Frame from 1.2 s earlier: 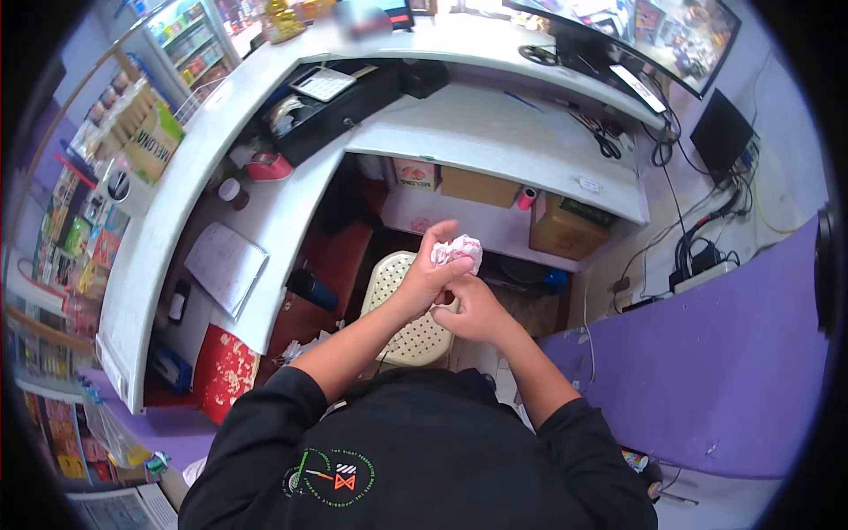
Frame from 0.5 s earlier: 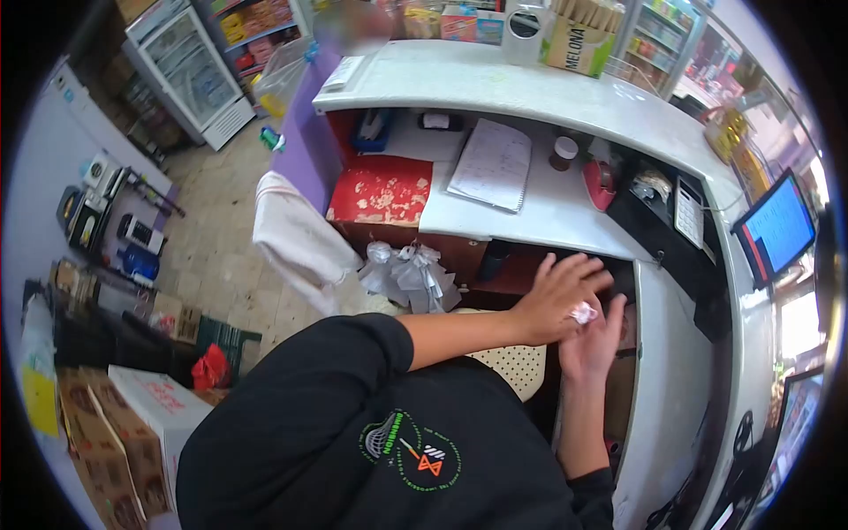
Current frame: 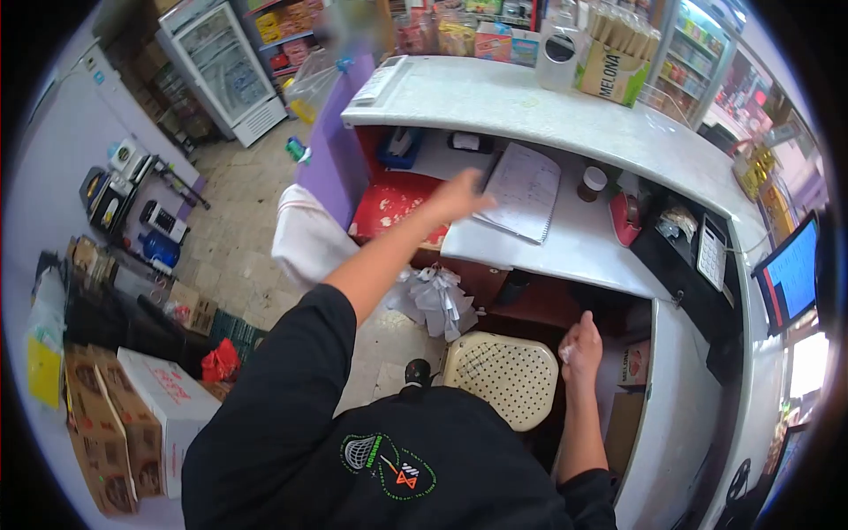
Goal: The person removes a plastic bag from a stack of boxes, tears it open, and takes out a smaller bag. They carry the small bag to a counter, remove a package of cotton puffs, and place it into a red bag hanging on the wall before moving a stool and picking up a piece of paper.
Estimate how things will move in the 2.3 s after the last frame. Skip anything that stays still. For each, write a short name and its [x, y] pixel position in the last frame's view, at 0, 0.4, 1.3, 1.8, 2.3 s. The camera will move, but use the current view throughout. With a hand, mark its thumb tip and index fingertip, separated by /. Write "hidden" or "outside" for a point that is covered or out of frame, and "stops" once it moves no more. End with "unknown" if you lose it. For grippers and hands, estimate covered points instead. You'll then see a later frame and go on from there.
crumpled white and pink paper: [567, 352] [557, 414] hidden hidden hidden
left hand: [494, 210]/[477, 176] [490, 132]/[483, 121] [469, 326]/[479, 291] [252, 315]/[242, 252] [168, 251]/[167, 230]
right hand: [588, 314]/[576, 337] [586, 382]/[576, 396] [467, 280]/[450, 276] [235, 272]/[258, 278] [216, 140]/[227, 150]

